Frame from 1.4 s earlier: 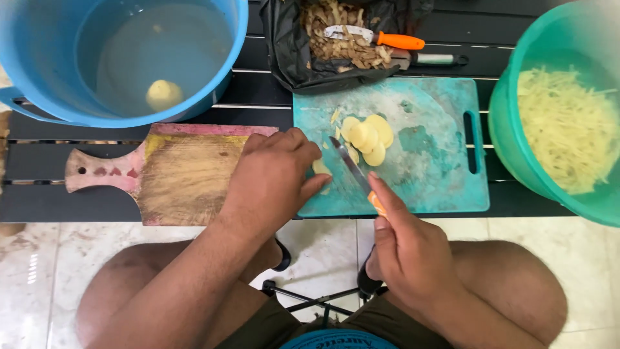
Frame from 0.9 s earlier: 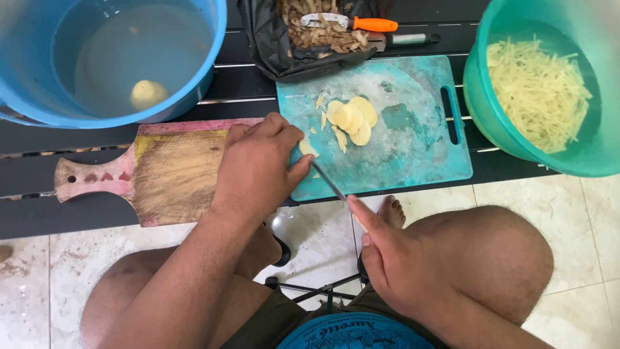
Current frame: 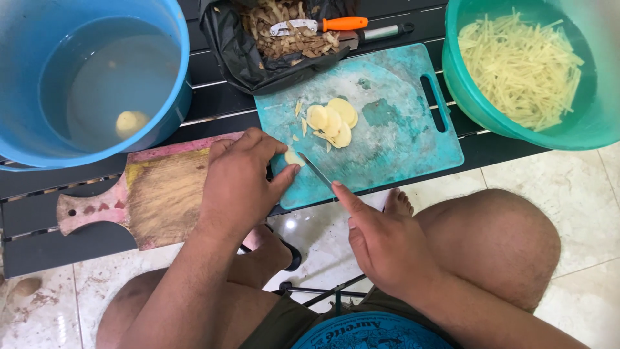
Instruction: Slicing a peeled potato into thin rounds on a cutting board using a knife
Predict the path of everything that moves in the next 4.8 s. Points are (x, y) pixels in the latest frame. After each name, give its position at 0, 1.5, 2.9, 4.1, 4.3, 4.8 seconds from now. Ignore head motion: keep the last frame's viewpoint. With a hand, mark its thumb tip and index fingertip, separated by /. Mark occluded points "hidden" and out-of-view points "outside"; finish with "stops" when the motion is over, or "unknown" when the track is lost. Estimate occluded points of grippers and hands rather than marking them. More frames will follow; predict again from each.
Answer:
orange-handled knife: (328, 182) (322, 178) (309, 167) (310, 170) (310, 158) (319, 179)
right hand: (358, 226)/(338, 185) (347, 224)/(329, 185) (329, 219)/(315, 172) (329, 221)/(315, 177) (327, 212)/(317, 163) (342, 229)/(327, 186)

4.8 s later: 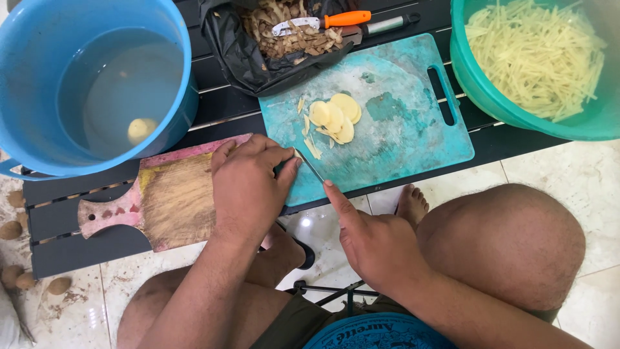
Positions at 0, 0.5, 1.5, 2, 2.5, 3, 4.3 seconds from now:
orange-handled knife: (323, 179) (309, 165) (316, 177) (327, 156) (354, 158) (349, 160) (327, 176)
potato slice cut into strips: (296, 153) (302, 151) (312, 148) (323, 140) stops
small round potato slice: (320, 113) (320, 113) (320, 113) (320, 113) (326, 109) (322, 109) (301, 163)
left hand: (296, 160)/(293, 152) (295, 160)/(292, 156) (293, 159)/(292, 157) (295, 155)/(292, 154) (317, 129)/(320, 95) (316, 129)/(322, 96) (300, 177)/(291, 162)
right hand: (347, 228)/(330, 186) (332, 214)/(316, 169) (340, 229)/(324, 181) (346, 201)/(337, 153) (375, 196)/(362, 154) (378, 197)/(360, 159) (350, 221)/(336, 179)

